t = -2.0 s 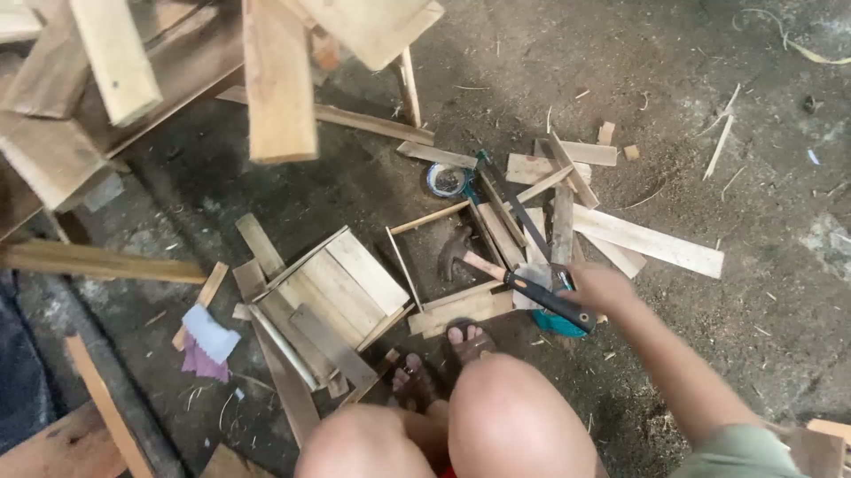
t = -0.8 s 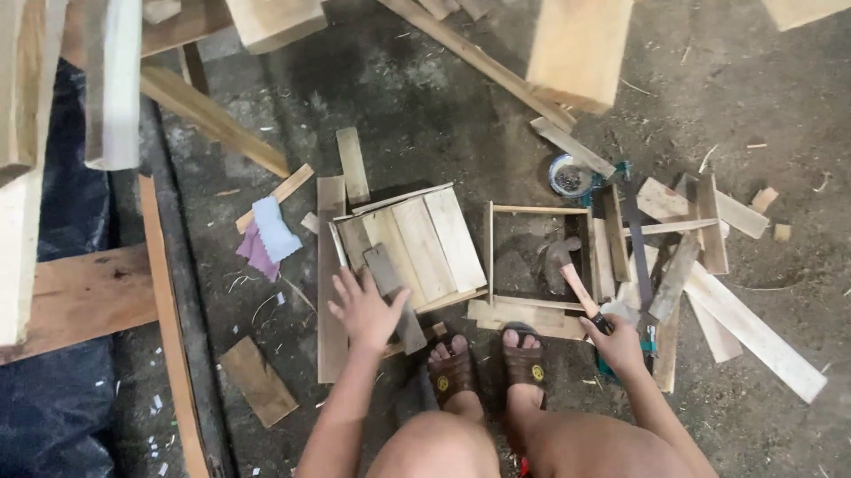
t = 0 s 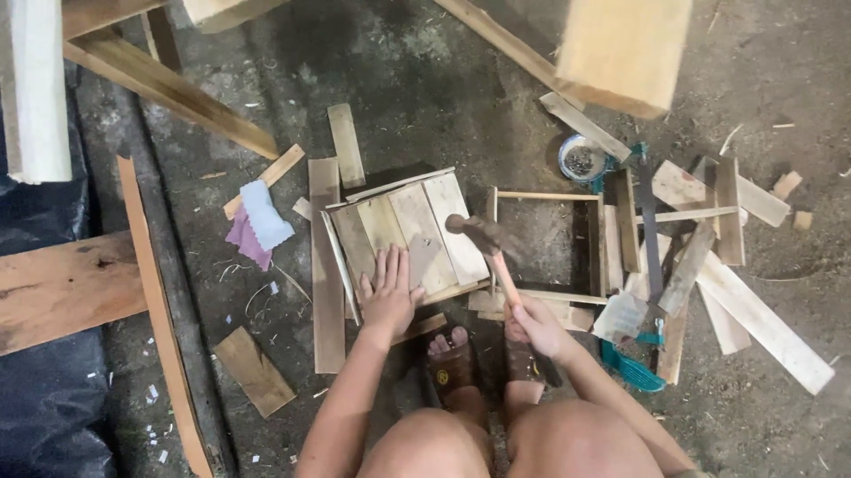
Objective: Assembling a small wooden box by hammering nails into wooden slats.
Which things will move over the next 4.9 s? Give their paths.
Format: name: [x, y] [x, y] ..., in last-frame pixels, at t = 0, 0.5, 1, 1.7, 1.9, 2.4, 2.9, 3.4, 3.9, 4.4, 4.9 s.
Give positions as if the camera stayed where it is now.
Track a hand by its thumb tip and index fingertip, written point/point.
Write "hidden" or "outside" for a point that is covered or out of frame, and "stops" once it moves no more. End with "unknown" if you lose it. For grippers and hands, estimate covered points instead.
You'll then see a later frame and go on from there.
claw hammer with black grip: [512, 295] [499, 300] [482, 302] [568, 302] [577, 303] [574, 310] [576, 309] [573, 307] [544, 309] [501, 309] [490, 298]
short gray-brown wooden slat: [403, 279] [402, 282] [404, 284] [404, 283] [421, 295] [435, 296] [438, 294] [418, 280] [391, 276] stops
left hand: [423, 285]/[405, 252] [423, 285]/[401, 253] [422, 286]/[401, 256] [408, 287]/[403, 275] [419, 294]/[418, 279] [426, 304]/[437, 287] [448, 311]/[442, 287] [430, 295]/[426, 268] [422, 289]/[410, 257] [411, 283]/[408, 253] [409, 284]/[409, 254]
right hand: [513, 302]/[506, 317] [498, 312]/[499, 326] [482, 314]/[488, 323] [559, 315]/[562, 323] [563, 316]/[575, 323] [568, 324]/[587, 321] [568, 324]/[583, 327] [565, 319]/[579, 328] [545, 317]/[538, 335] [506, 315]/[502, 335] [493, 309]/[493, 323]

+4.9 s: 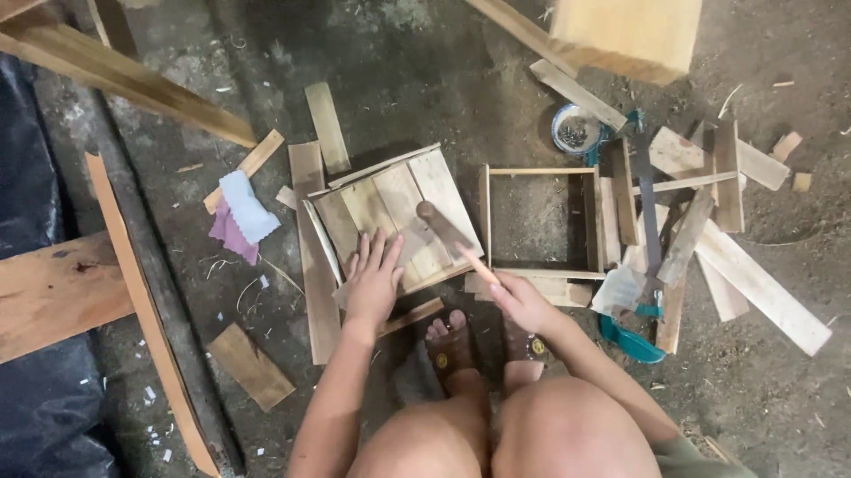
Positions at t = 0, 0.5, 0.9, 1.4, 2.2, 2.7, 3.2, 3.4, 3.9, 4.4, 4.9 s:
claw hammer with black grip: [489, 278] [486, 284] [483, 285] [510, 267] [543, 284] [552, 287] [564, 286] [558, 289] [545, 301] stops
short gray-brown wooden slat: [384, 266] [384, 265] [385, 267] [384, 263] [416, 273] [374, 250] [381, 197] [387, 258] [413, 240] stops
left hand: [405, 269]/[402, 238] [402, 268]/[402, 240] [402, 267]/[402, 238] [404, 270]/[401, 238] [434, 287]/[407, 249] [374, 261]/[399, 233] [392, 205]/[394, 200] [394, 270]/[383, 248] [452, 239]/[421, 227] [448, 238]/[416, 223] [444, 240]/[415, 228]
right hand: [492, 288]/[494, 303] [484, 293]/[487, 301] [485, 294]/[489, 305] [511, 275]/[506, 291] [546, 291]/[537, 309] [556, 297]/[551, 318] [566, 294]/[562, 315] [559, 296]/[556, 318] [547, 308]/[547, 328] stops

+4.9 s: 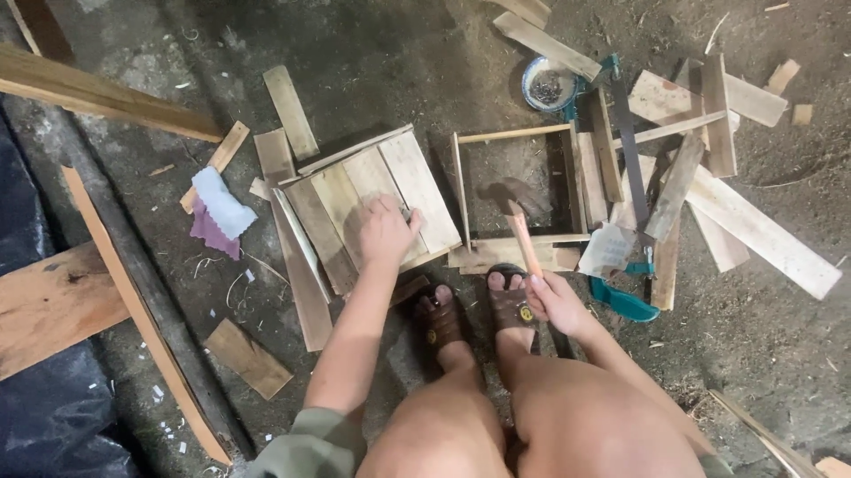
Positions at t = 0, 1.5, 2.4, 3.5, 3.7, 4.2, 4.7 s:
claw hammer with black grip: [533, 266] [490, 247] [445, 242] [454, 246] stops
short gray-brown wooden slat: [388, 223] [412, 266] [413, 279] [582, 262] [597, 270] [626, 264] [579, 254]
open square wooden frame: [519, 187] [519, 187] [519, 187] [523, 188] [522, 185] [531, 177] [439, 160]
left hand: [420, 217]/[389, 208] [424, 228]/[393, 228] [437, 295]/[359, 238] [487, 204]/[461, 201] [472, 199]/[459, 198] [473, 190]/[466, 190] [377, 224]/[369, 217]
right hand: [532, 273]/[532, 296] [490, 253]/[487, 272] [445, 260]/[457, 250] [594, 253]/[584, 244] [600, 260]/[590, 253] [607, 253]/[614, 253] [544, 268]/[552, 262]

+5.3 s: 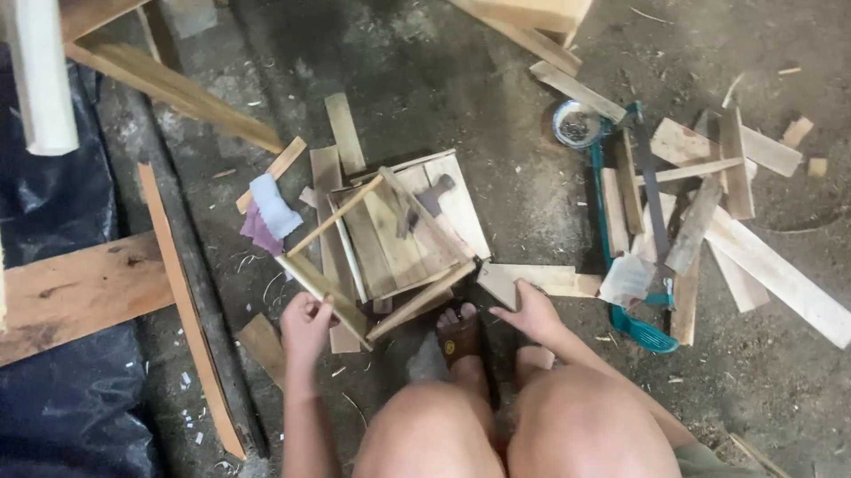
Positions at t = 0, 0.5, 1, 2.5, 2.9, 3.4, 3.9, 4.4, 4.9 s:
short gray-brown wooden slat: [503, 287] [523, 282] [561, 262] [411, 256] [432, 247] [473, 204] stops
open square wooden frame: [376, 255] [384, 270] [403, 262] [426, 232] stops
left hand: [330, 299]/[327, 301] [327, 300]/[324, 304] [356, 294]/[353, 293] [381, 282]/[377, 274] [392, 287]/[386, 287] stops
right hand: [491, 312]/[512, 294] [524, 302]/[530, 282] [546, 278]/[564, 270] [391, 234]/[391, 258] [416, 217]/[418, 235] [461, 186]/[463, 186] [455, 186]/[469, 172] [457, 197]/[475, 171] [457, 198]/[475, 172]

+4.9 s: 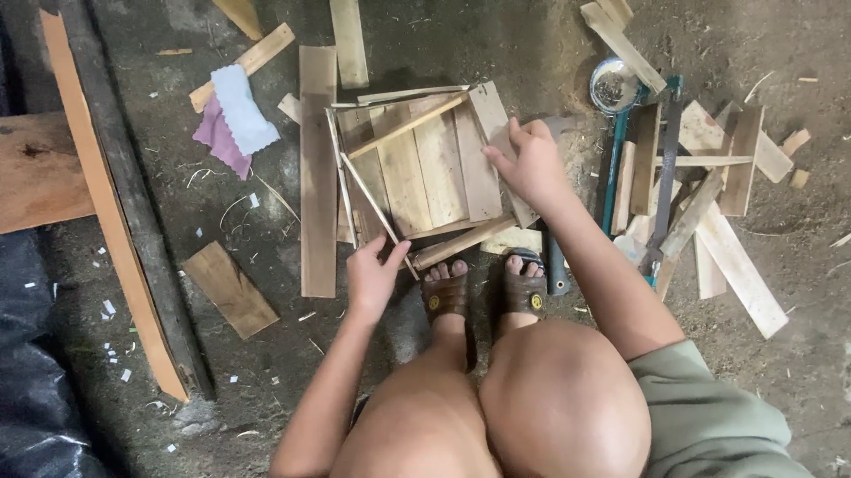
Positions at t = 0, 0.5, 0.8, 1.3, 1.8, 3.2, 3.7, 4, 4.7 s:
short gray-brown wooden slat: [504, 154] [502, 158] [500, 159] [416, 194] [395, 197] [399, 210] [396, 210] [393, 213] [503, 158]
left hand: [404, 245]/[390, 241] [406, 244]/[385, 239] [403, 246]/[387, 239] [408, 244]/[390, 237] [410, 243]/[391, 234] [399, 245]/[392, 235] [438, 280]/[416, 239] [430, 281]/[415, 249] [473, 270]/[462, 223]
right hand: [489, 150]/[513, 123] [491, 174]/[514, 137] [481, 199]/[515, 137] [426, 229]/[426, 188] [410, 229]/[404, 191] [401, 228]/[398, 198] [406, 222]/[394, 196] [431, 224]/[424, 199] [524, 166]/[513, 159]

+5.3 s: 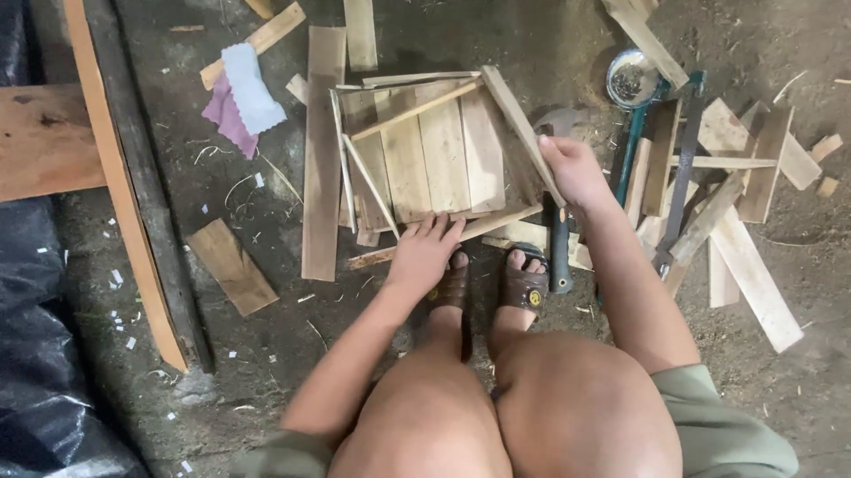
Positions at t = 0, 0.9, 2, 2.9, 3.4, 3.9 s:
short gray-brown wooden slat: [524, 135] [518, 133] [506, 132] [490, 137] stops
open square wooden frame: [443, 162] [421, 156] [426, 156] [413, 153] stops
left hand: [458, 246]/[462, 222] [425, 235]/[434, 224] [432, 241]/[436, 225] stops
right hand: [541, 139]/[533, 145] [543, 143]/[533, 145] [522, 139]/[516, 135] [497, 155]/[501, 147] [503, 156]/[504, 148] [472, 202]/[513, 144]

